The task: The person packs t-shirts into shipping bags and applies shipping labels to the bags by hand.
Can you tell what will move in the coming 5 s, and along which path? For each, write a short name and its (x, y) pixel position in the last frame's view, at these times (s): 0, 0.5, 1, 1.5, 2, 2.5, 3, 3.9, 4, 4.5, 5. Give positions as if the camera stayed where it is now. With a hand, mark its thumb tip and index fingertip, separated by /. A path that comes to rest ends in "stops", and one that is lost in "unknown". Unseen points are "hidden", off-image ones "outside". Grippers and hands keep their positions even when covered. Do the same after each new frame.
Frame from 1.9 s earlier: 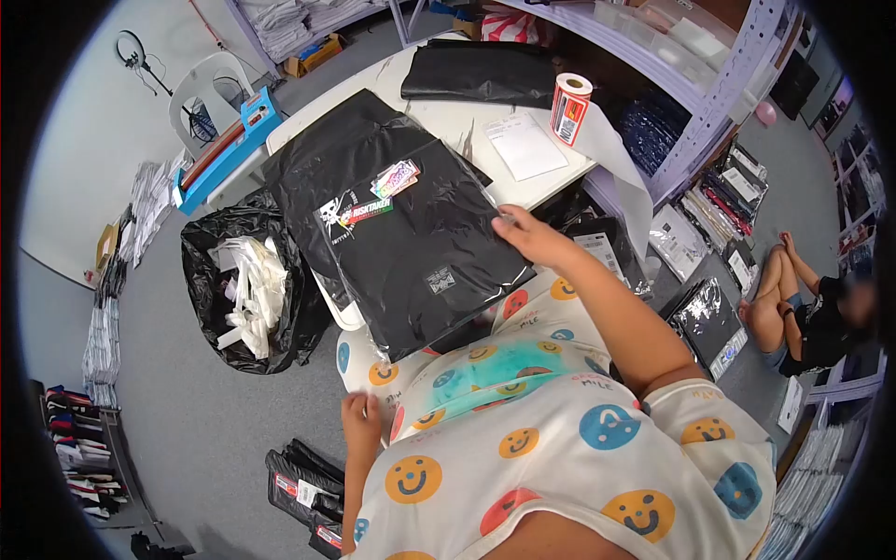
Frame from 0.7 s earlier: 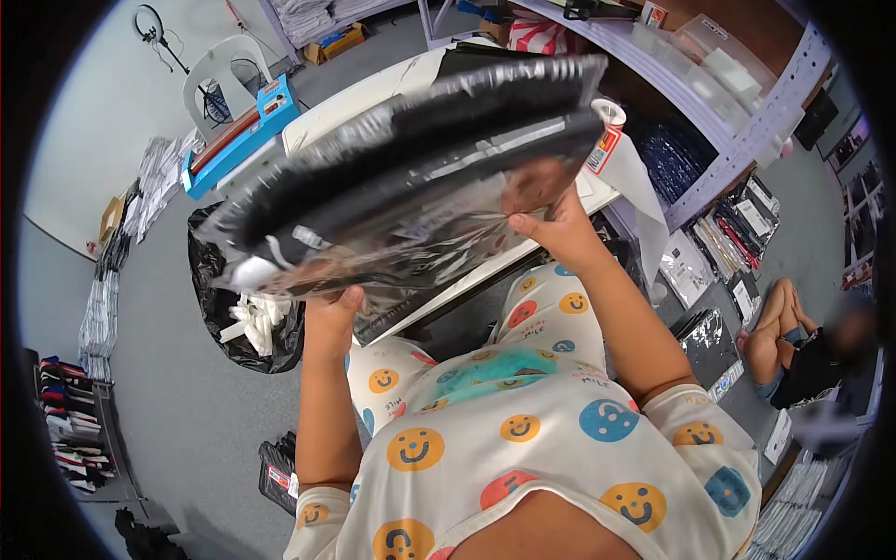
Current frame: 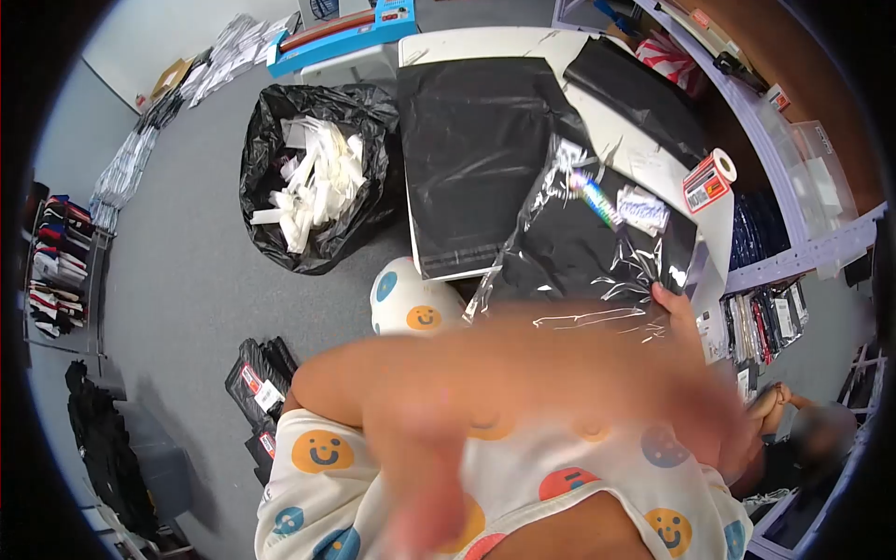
black t-shirts in clear plastic wrap: (591, 252) (580, 290) (588, 303) (566, 322) (545, 313) (546, 263) (536, 288) (547, 260) (536, 246) (533, 237) (533, 269)
black plastic shipping bag: (479, 157) (479, 157) (479, 157) (417, 225) (379, 228) (351, 212) (384, 176) (333, 210) (328, 209) (348, 182) (334, 219)
left hand: (585, 281)/(560, 127) (515, 489)/(533, 433) (453, 255)/(459, 239) (467, 240)/(463, 204) (442, 227)/(458, 201) (431, 229)/(429, 198) (423, 195)/(426, 150) (426, 245)/(444, 199) (446, 254)/(446, 198) (433, 200)/(424, 167) (433, 250)/(444, 214)
right hand: (653, 286)/(639, 276) (643, 311)/(630, 313) (641, 335)/(628, 334) (617, 355)/(613, 353) (604, 336)/(591, 333) (609, 280)/(591, 274) (599, 293)/(596, 297) (617, 264)/(591, 265) (615, 258)/(587, 258) (584, 272)/(569, 267) (572, 288)/(549, 287)

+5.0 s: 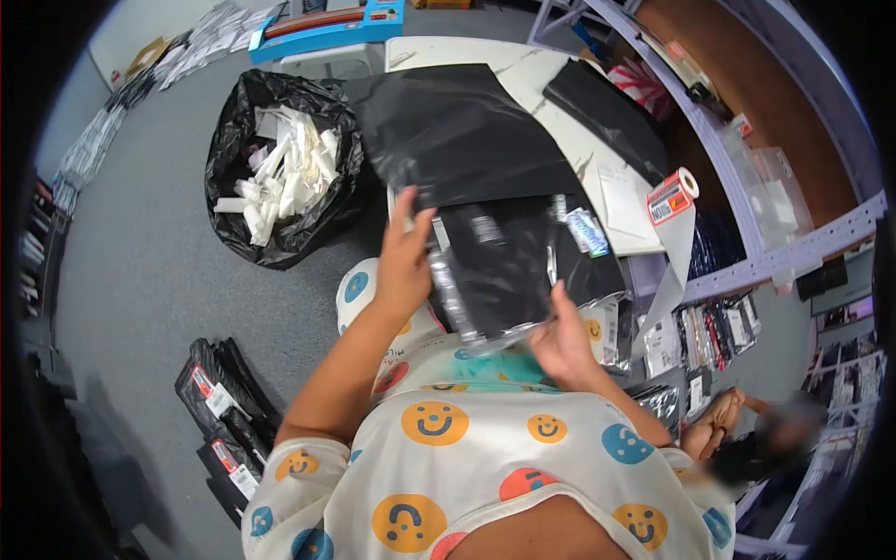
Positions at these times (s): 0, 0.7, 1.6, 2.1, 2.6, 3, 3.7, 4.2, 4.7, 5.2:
black t-shirts in clear plastic wrap: (515, 266) (471, 310) hidden hidden hidden hidden hidden hidden hidden hidden
black plastic shipping bag: (459, 140) (471, 180) (546, 138) (536, 93) outside (506, 170) (492, 187) (497, 191) (493, 160) (493, 160)
clear adhesive liner strip: hidden hidden hidden hidden hidden (512, 256) (511, 275) (575, 268) (572, 222) (544, 58)
left hand: (417, 243)/(434, 206) (373, 288)/(380, 286) (307, 39)/(345, 35) unknown
right hand: (550, 286)/(527, 285) (563, 245)/(560, 245) (727, 139)/(713, 129) unknown

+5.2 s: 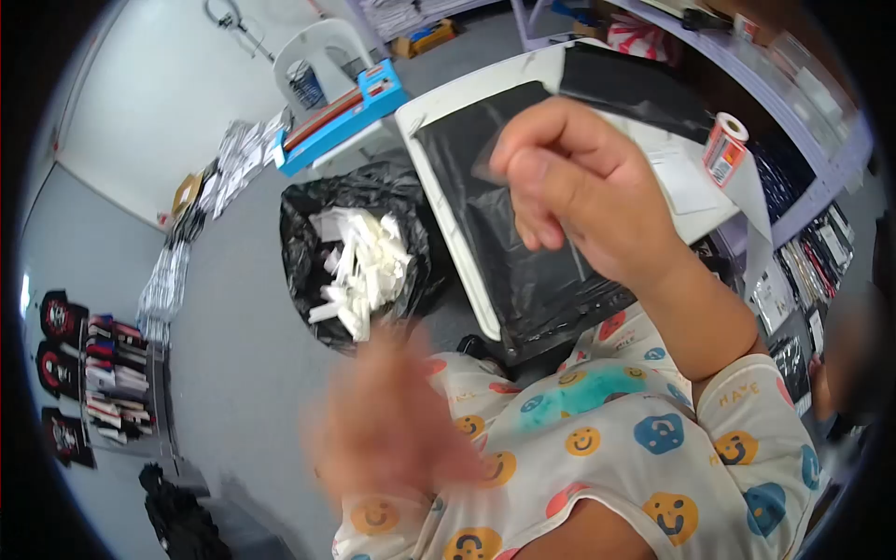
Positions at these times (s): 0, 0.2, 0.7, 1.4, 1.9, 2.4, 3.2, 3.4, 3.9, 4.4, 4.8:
black plastic shipping bag: (518, 245) (518, 245) (518, 245) (572, 194) (574, 210) (570, 228) stops
left hand: (475, 478)/(336, 419) (437, 223)/(412, 182) (377, 278)/(367, 274) (483, 169)/(478, 144) (459, 283)/(486, 255) (478, 341)/(492, 333) (491, 338)/(491, 330) (495, 337)/(489, 335) (492, 330)/(484, 342) stops
right hand: (521, 168)/(500, 168) (407, 220)/(391, 208) (636, 88)/(593, 67) (621, 148)/(621, 137) (682, 215)/(655, 192) (688, 253)/(659, 250) (685, 256)/(672, 252) (678, 255)/(675, 252) (668, 247)/(676, 248) stops

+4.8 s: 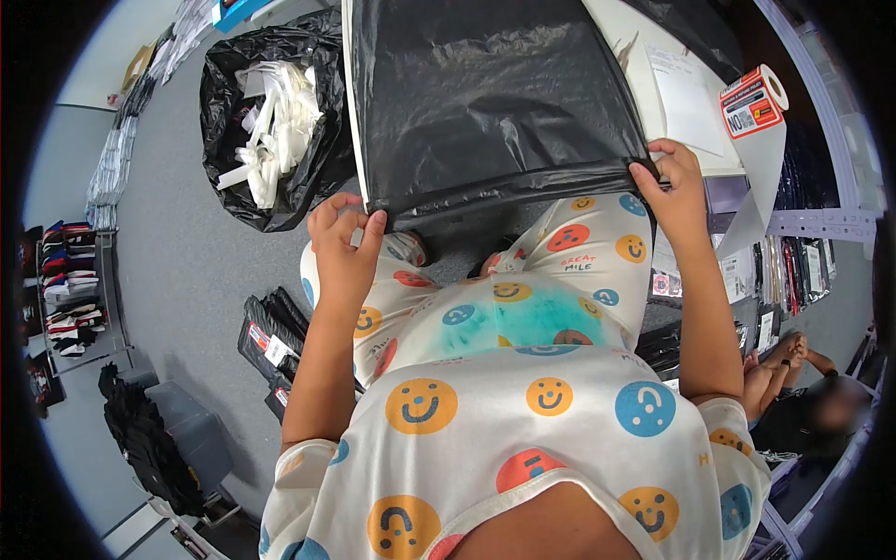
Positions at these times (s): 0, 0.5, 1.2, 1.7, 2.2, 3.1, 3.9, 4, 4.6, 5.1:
black plastic shipping bag: (493, 101) (501, 97) (494, 93) (492, 89) (490, 76) (488, 85) (486, 79) (482, 76) (477, 82) (487, 87)
left hand: (381, 217)/(369, 229) (377, 215)/(362, 214) (441, 237)/(449, 192) (390, 227)/(397, 212) (377, 193)/(370, 195) (381, 189)/(371, 176) (380, 187)/(373, 160) (429, 188)/(434, 139) (522, 228)/(502, 162) (480, 230)/(468, 167)
right hand: (635, 170)/(655, 180) (642, 166)/(663, 149) (579, 210)/(577, 173) (644, 181)/(636, 165) (643, 154)/(643, 146) (635, 150)/(643, 117) (534, 179)/(523, 151) (532, 179)/(521, 151) (531, 182)/(523, 150) (556, 195)/(568, 146)

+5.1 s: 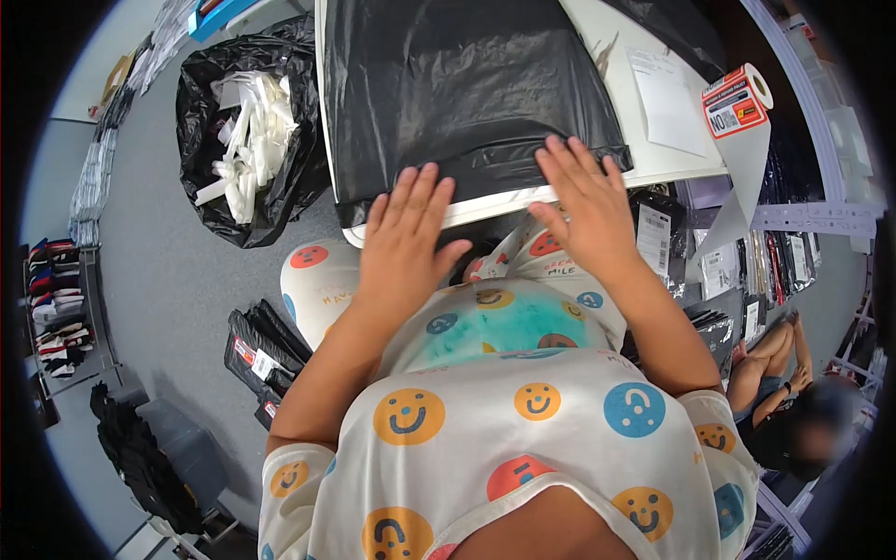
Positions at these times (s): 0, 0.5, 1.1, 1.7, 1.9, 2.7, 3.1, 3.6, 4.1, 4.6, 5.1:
black plastic shipping bag: (462, 98) (464, 75) stops
white packing list label: (668, 102) (668, 102) (617, 260) (570, 227) (567, 226) hidden hidden hidden hidden hidden hidden
white barcode shipping label: hidden hidden hidden (461, 233) (449, 240) (572, 319) (561, 336) (546, 413) (543, 420) (556, 429) (555, 417)
left hand: (459, 244)/(444, 181) (389, 254)/(360, 197) (519, 188)/(570, 211) (484, 269)/(514, 262) (469, 275)/(488, 276) (436, 336)/(478, 342) (431, 340)/(480, 350) (548, 367)/(601, 375) (575, 384)/(606, 383) (589, 396)/(599, 391) (586, 368)/(606, 379)
right hand: (535, 206)/(547, 155) (648, 171)/(668, 125) (726, 317)/(732, 308) (662, 266)/(657, 255) (661, 262)/(654, 253) (655, 297)/(689, 295) (646, 316)/(675, 311) (607, 375)/(616, 370) (600, 385)/(612, 371) (600, 395)/(621, 389) (593, 371)/(619, 366)

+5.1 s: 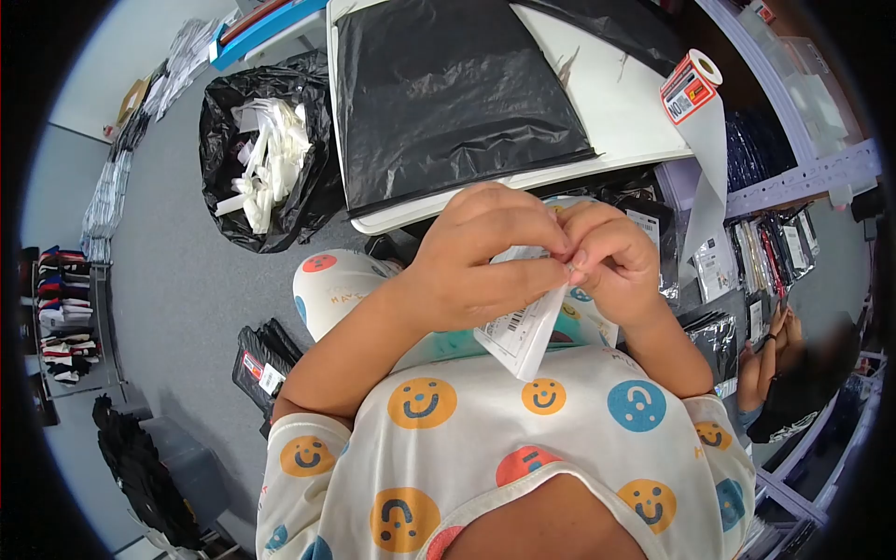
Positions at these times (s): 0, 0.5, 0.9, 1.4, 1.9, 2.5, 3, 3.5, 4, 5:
white packing list label: hidden hidden hidden (552, 249) (595, 190) (615, 88) (454, 114) (454, 138) (457, 144) (436, 130)
white barcode shipping label: (525, 325) (515, 324) (531, 270) (501, 236) (405, 232) (412, 305) (413, 243) (377, 259) (378, 260) (436, 239)
left hand: (548, 281)/(561, 274) (537, 268)/(550, 259) (481, 313)/(520, 262) (454, 247)/(474, 225) (349, 226)/(361, 209) (390, 255)/(400, 249) (361, 209)/(375, 200) (335, 221)/(345, 218) (330, 222)/(342, 220) (367, 199)/(385, 167)
right hand: (554, 281)/(573, 267) (556, 278)/(571, 264) (573, 263)/(593, 244) (588, 259)/(604, 250) (717, 194)/(722, 179) (666, 143)/(650, 116) (512, 127)/(513, 123) (513, 136)/(514, 134) (511, 143)/(516, 142) (495, 184)/(499, 112)

